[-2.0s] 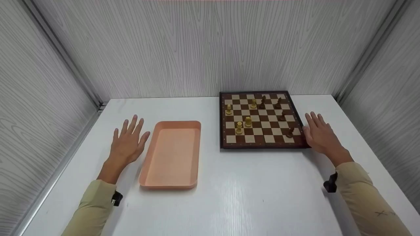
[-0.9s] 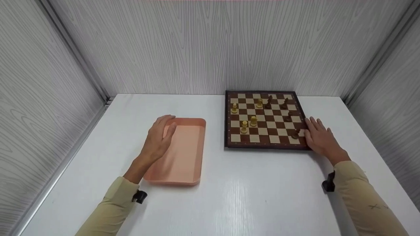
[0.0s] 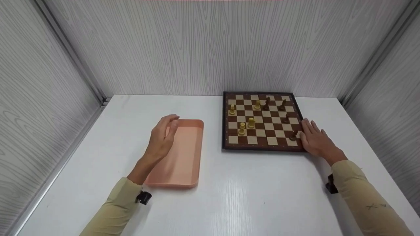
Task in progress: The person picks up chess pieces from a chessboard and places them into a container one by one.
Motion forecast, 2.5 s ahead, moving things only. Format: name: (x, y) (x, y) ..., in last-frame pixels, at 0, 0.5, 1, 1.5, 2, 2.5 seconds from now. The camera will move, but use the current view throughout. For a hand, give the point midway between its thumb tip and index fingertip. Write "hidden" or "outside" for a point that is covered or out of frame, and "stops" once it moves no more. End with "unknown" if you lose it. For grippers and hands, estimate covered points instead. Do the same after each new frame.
left hand: (176, 116) (194, 114) (211, 111) (219, 106) (227, 113) (233, 117)

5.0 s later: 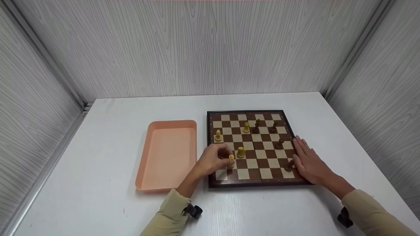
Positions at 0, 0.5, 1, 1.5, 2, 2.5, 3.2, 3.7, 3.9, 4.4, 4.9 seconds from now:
yellow chess queen: (231, 161) (231, 161) (231, 152) (222, 137) (201, 128) (186, 128) (178, 130) (191, 147) stops
left hand: (230, 157) (231, 156) (228, 147) (216, 138) (194, 130) (181, 129) (167, 128) (168, 126) (170, 126) (179, 126) (193, 129)

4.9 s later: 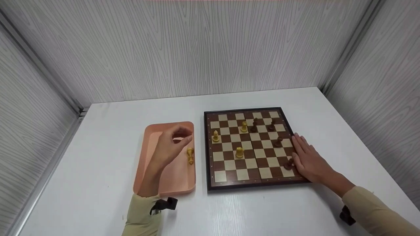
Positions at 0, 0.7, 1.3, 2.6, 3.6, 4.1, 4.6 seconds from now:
yellow chess knight: (240, 153) (240, 153) (240, 153) (240, 153) (240, 153) (240, 146) (231, 146)
left hand: (189, 132) (205, 136) (221, 140) (237, 146) (239, 147) (238, 139) (230, 141)

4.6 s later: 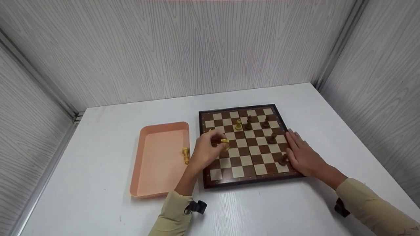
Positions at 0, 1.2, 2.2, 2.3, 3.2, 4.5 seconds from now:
yellow chess knight: (225, 144) (183, 136) (174, 137) stops
left hand: (224, 139) (180, 131) (162, 135) (163, 135) (187, 130) (207, 127)

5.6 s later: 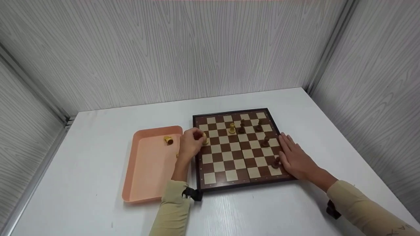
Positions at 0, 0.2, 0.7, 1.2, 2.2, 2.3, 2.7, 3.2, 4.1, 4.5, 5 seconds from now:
yellow chess bishop: (205, 140) (206, 136) (204, 137) (197, 134) (174, 136) (171, 136) (162, 136) (153, 139) stops
left hand: (202, 132) (203, 129) (201, 131) (194, 129) (173, 130) (170, 130) (161, 131) (156, 131) (179, 130) (193, 132) (210, 129)

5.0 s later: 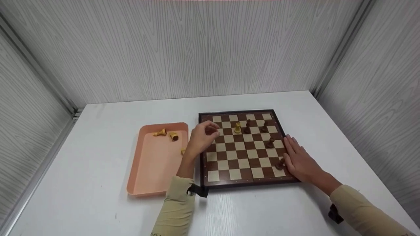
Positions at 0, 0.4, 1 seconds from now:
left hand: (217, 127) (225, 124) (233, 121)

